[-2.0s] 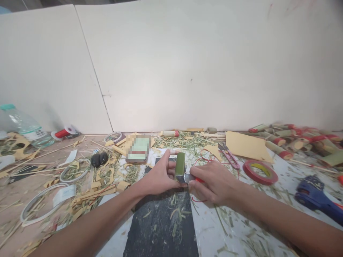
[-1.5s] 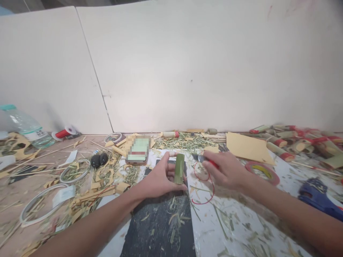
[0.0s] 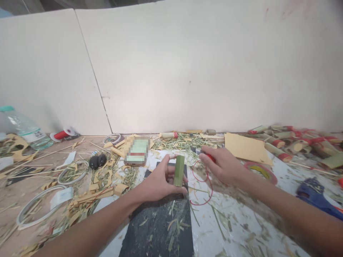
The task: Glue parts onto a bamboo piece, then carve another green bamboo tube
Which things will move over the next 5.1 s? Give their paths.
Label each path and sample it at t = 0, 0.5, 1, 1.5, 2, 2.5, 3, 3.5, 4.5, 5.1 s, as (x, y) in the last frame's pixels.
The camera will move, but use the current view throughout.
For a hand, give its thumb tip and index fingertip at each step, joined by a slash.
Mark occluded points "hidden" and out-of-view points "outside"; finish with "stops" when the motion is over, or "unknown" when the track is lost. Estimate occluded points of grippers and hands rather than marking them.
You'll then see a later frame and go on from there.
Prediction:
green bamboo tube: (179, 171) (179, 168) (179, 171) (179, 172) (179, 171) (179, 172) (178, 169) (182, 179) (182, 177) (184, 172)
red utility knife: (211, 157) (198, 185) (201, 179) (203, 172) (199, 182) (201, 177) (198, 185) (209, 154) (206, 161) (202, 165)
right hand: (201, 155)/(210, 162) (189, 188)/(198, 188) (191, 183)/(200, 185) (192, 174)/(202, 178) (189, 184)/(199, 187) (192, 178)/(202, 181) (188, 189)/(199, 191) (199, 156)/(208, 163) (196, 162)/(205, 167) (183, 168)/(189, 174)

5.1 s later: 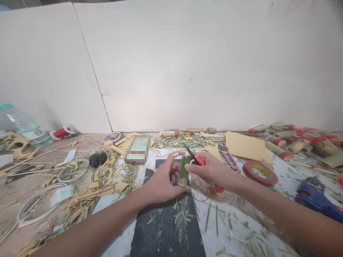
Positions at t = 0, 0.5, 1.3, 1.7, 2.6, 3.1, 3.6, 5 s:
green bamboo tube: (184, 171) (176, 160) (181, 169) (179, 166) (181, 171) (180, 167) (184, 174) (180, 169)
red utility knife: (202, 163) (197, 176) (212, 158) (199, 182) (203, 172) (201, 179) (211, 149) (203, 174)
left hand: (193, 190)/(185, 157) (187, 177)/(174, 149) (190, 190)/(181, 157) (192, 188)/(180, 155) (192, 193)/(183, 161) (190, 188)/(181, 155) (192, 197)/(184, 160) (192, 190)/(181, 159)
right hand: (184, 166)/(190, 172) (185, 176)/(195, 183) (200, 157)/(212, 163) (187, 186)/(198, 188) (193, 169)/(205, 173) (189, 182)/(200, 184) (199, 151)/(210, 158) (193, 173)/(204, 176)

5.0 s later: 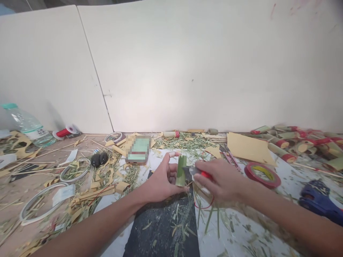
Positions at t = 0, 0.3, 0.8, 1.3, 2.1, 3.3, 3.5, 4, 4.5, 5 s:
red utility knife: (205, 176) (202, 185) (212, 159) (205, 162) (199, 180) (213, 159) (201, 182) (208, 161) (200, 182) (204, 174)
left hand: (193, 192)/(182, 160) (193, 190)/(180, 162) (192, 193)/(185, 163) (195, 190)/(185, 159) (187, 184)/(179, 162) (192, 192)/(181, 166) (189, 185)/(176, 164) (189, 189)/(179, 167) (190, 186)/(178, 157) (191, 187)/(180, 157)
right hand: (194, 174)/(206, 178) (189, 189)/(201, 190) (198, 154)/(210, 161) (188, 160)/(193, 168) (190, 183)/(200, 184) (201, 158)/(211, 165) (192, 183)/(202, 187) (198, 161)/(207, 167) (190, 187)/(200, 189) (195, 172)/(207, 177)

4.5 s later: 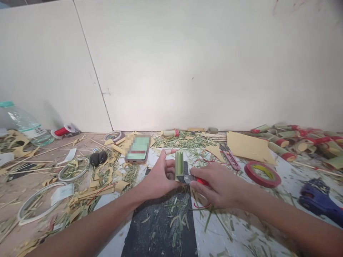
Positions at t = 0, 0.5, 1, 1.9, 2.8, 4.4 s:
green bamboo tube: (180, 166) (180, 167) (186, 178) (179, 163) (180, 167) hidden
red utility knife: (201, 181) (205, 173) (211, 155) (198, 176) (203, 177) (212, 195)
left hand: (190, 185)/(178, 156) (191, 186)/(180, 156) (193, 196)/(185, 166) (189, 183)/(180, 154) (190, 187)/(181, 153) unknown
right hand: (191, 186)/(201, 188) (196, 171)/(208, 176) (200, 158)/(210, 164) (189, 180)/(197, 181) (192, 177)/(203, 181) (188, 173)/(199, 188)

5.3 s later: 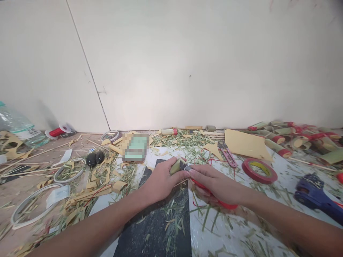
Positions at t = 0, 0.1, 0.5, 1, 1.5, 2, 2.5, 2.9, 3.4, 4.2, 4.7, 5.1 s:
green bamboo tube: (177, 166) (176, 165) (178, 169) (176, 164) (176, 168) (178, 167) (175, 166) (178, 169) (174, 167) (173, 166) (174, 166) (170, 165)
red utility knife: (208, 192) (208, 191) (207, 193) (206, 190) (206, 189) (206, 189) (208, 184) (204, 189) (206, 188) (205, 189) (204, 180) (218, 177)
left hand: (190, 171)/(178, 175) (189, 168)/(176, 173) (190, 178)/(179, 175) (187, 168)/(175, 172) (188, 176)/(186, 162) (190, 174)/(179, 174) (190, 174)/(180, 171) (192, 178)/(184, 173) (191, 177)/(182, 173) (192, 176)/(181, 177) (191, 171)/(178, 178) (168, 146)/(179, 154)
right hand: (187, 170)/(198, 186) (187, 168)/(199, 185) (185, 173)/(196, 188) (188, 164)/(198, 182) (187, 171)/(205, 185) (185, 172)/(204, 189) (188, 162)/(204, 179) (186, 173)/(201, 188) (186, 168)/(204, 184) (185, 168)/(203, 184) (188, 161)/(203, 178) (195, 149)/(205, 162)

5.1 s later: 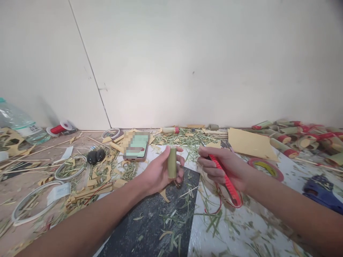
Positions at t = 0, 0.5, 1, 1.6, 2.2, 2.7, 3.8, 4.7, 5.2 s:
green bamboo tube: (172, 163) (177, 162) (177, 157) (179, 169) (179, 167) (181, 169) hidden (168, 161) (150, 169)
red utility knife: (223, 177) (212, 168) (211, 164) (217, 157) (217, 191) (217, 193) (208, 188) (207, 160) hidden
black rectangular sheet: (155, 212) (155, 212) (155, 212) (155, 212) (155, 212) (155, 212) (155, 212) (155, 212) (151, 224)
left hand: (170, 145)/(181, 152) (178, 154)/(182, 154) (179, 153)/(179, 148) (189, 162)/(193, 157) (195, 175)/(191, 164) (196, 177)/(184, 176) unknown
right hand: (198, 148)/(209, 161) (190, 160)/(196, 165) (189, 163)/(196, 170) (198, 152)/(198, 160) (193, 173)/(207, 188) (191, 173)/(209, 188) (190, 172)/(203, 188) (195, 158)/(196, 155) (173, 169)/(178, 168)

